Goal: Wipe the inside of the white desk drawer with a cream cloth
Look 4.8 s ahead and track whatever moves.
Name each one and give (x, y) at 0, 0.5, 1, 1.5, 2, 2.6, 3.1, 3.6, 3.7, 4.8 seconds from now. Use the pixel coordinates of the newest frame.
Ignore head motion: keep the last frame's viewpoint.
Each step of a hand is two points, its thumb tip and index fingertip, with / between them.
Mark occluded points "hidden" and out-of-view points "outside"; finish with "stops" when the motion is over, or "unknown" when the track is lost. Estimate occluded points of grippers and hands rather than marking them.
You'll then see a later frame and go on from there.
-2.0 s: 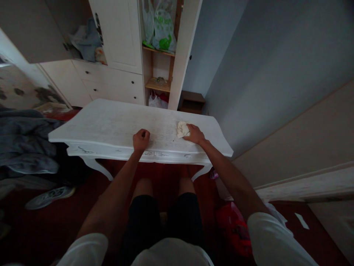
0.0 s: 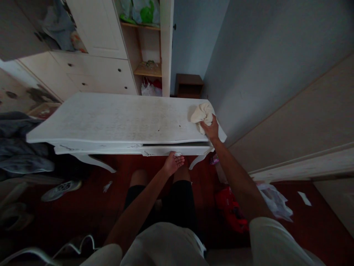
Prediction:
cream cloth: (203, 115) (203, 115) (204, 115) (209, 136) (194, 152) (158, 151) (150, 163) (149, 190) (153, 190) (194, 191)
white desk drawer: (176, 149) (178, 163) (179, 172) stops
left hand: (177, 152)/(181, 154) (179, 181)/(184, 186) (183, 199)/(187, 202) (182, 200)/(183, 203) (185, 201)/(186, 202) (185, 201)/(186, 202) (185, 201)/(186, 203) stops
right hand: (201, 122)/(208, 114) (201, 122)/(208, 114) (202, 122)/(209, 115) (210, 140)/(213, 135) (195, 150)/(198, 146) (157, 148)/(160, 144) (148, 170)/(147, 160) (154, 195)/(145, 192) (160, 195)/(151, 193) (199, 205)/(189, 191)

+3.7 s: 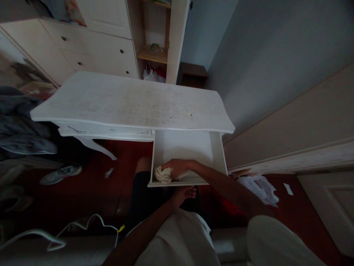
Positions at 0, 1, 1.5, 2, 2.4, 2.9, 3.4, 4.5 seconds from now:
cream cloth: (164, 174) (202, 175) (162, 175) (186, 175) (208, 170) (207, 147) (201, 154) hidden
right hand: (172, 179)/(163, 176) (209, 187)/(199, 176) (166, 191)/(154, 186) (190, 191)/(178, 184) (213, 175)/(204, 173) (206, 149)/(202, 145) (199, 161)/(202, 148) unknown

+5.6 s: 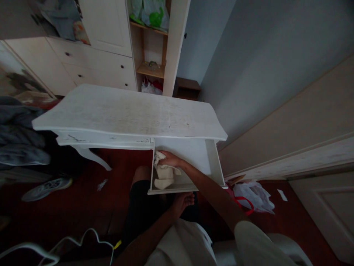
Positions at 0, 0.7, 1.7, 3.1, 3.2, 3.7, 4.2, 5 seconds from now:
cream cloth: (164, 170) (185, 183) (203, 146) (204, 150) (204, 147) (185, 123) stops
left hand: (192, 193)/(191, 193) (191, 192)/(190, 193) (191, 193)/(190, 193) (191, 194)/(190, 194) (191, 194)/(190, 194) (189, 194)/(190, 195) (183, 194)/(187, 194) (186, 187)/(190, 191)
right hand: (159, 164)/(154, 156) (186, 184)/(175, 181) (199, 145)/(197, 144) (209, 151)/(205, 143) (210, 145)/(207, 137) (189, 122)/(185, 114) (195, 120)/(195, 112) (207, 127)/(206, 127)

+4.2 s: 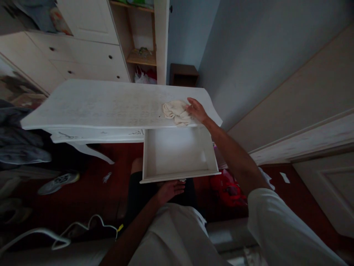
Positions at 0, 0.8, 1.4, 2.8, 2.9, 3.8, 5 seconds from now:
cream cloth: (177, 112) (177, 112) (177, 112) (177, 112) (177, 112) (170, 113) (172, 141)
white desk drawer: (179, 154) (179, 152) (177, 145) (174, 133) stops
left hand: (177, 182)/(181, 181) (178, 175)/(183, 179) (178, 157)/(184, 161) (175, 136)/(177, 138) (170, 135)/(173, 137) (129, 107)/(130, 106) (129, 108)/(131, 107)
right hand: (185, 107)/(185, 99) (200, 115)/(199, 114) (201, 117)/(198, 115) (201, 116)/(199, 116) (201, 116)/(199, 116) (171, 120)/(169, 110) (175, 144)/(169, 141)

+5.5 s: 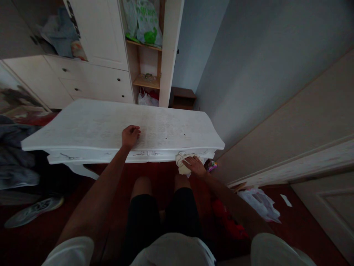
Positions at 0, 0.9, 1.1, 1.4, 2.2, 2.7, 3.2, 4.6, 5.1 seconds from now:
cream cloth: (185, 163) (170, 160) (155, 162) (145, 164) (174, 163) (211, 164) (202, 125) (183, 129) (183, 129)
right hand: (190, 166)/(183, 161) (171, 160)/(178, 151) (156, 165)/(160, 153) (148, 170)/(143, 161) (178, 170)/(172, 160) (211, 167)/(209, 157) (201, 132)/(206, 119) (218, 129)/(220, 137) (216, 129)/(217, 138)

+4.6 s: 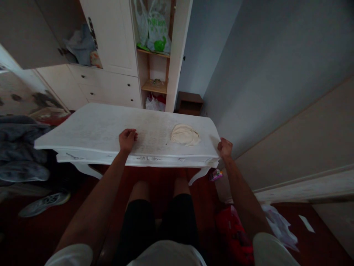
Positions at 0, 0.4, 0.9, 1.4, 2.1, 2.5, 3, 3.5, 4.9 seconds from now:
cream cloth: (184, 135) (184, 135) (184, 135) (184, 135) (184, 135) (184, 135) (184, 135) (184, 135) (187, 158)
white desk drawer: (179, 160) (179, 160) (179, 160) (179, 160) (181, 162) (181, 162) (184, 169) (183, 182) (185, 188)
left hand: (135, 132)/(136, 131) (135, 132)/(136, 131) (136, 135)/(136, 134) (138, 138)/(139, 136) (142, 141)/(143, 139) (142, 141)/(144, 139) (142, 141)/(144, 139) (143, 142)/(144, 140) (182, 167)/(179, 155)
right hand: (222, 137)/(224, 146) (220, 137)/(221, 146) (218, 138)/(219, 148) (216, 140)/(218, 149) (186, 159)/(179, 163) (184, 159)/(180, 162) (187, 178)/(180, 183) (188, 207)/(178, 217) (189, 219)/(183, 221)

